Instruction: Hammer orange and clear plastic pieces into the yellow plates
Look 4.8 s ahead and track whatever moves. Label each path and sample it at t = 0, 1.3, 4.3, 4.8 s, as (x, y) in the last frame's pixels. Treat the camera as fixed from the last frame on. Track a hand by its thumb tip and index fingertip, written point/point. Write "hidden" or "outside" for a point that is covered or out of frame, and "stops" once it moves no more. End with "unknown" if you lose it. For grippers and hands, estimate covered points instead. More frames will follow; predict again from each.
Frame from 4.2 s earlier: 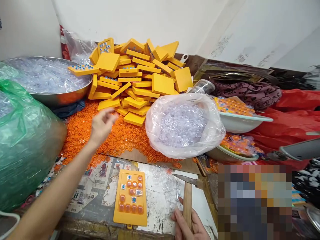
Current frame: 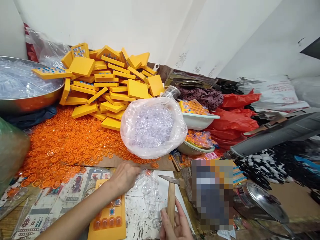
yellow plate with many orange buttons: (108, 215) (108, 204) hidden (115, 206)
left hand: (135, 170)/(142, 174) (102, 213)/(93, 188) unknown

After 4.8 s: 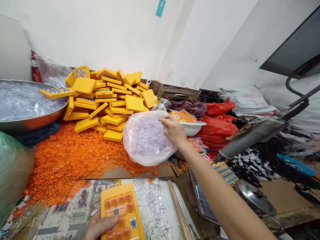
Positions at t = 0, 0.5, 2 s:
yellow plate with many orange buttons: (122, 217) (116, 214) (110, 217)
left hand: (115, 211)/(121, 196) (116, 200)/(118, 195) (119, 211)/(110, 202)
right hand: (159, 120)/(160, 116) (133, 208)/(138, 204) (119, 216)/(122, 200)

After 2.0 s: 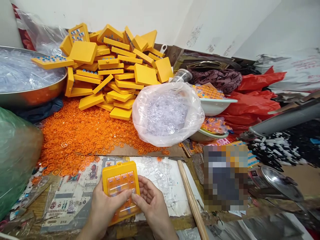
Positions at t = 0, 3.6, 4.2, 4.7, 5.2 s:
small hammer with wooden handle: (190, 198) (200, 220) (187, 184) (174, 188) (157, 192)
yellow plate with many orange buttons: (122, 191) (54, 203) stops
left hand: (131, 188)/(121, 178) (123, 214)/(118, 183) (114, 172)/(115, 161) (128, 147)/(127, 148) (129, 169)/(134, 157)
right hand: (131, 192)/(133, 177) (202, 195)/(197, 181) (184, 184)/(186, 173) unknown

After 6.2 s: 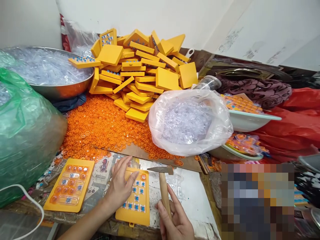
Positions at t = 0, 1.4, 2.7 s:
small hammer with wooden handle: (164, 190) (145, 197) (154, 200)
left hand: (132, 167)/(130, 156) (131, 183)/(134, 164) (135, 181)/(139, 159)
right hand: (161, 200)/(166, 184) (155, 222)/(148, 197) (160, 225)/(156, 201)

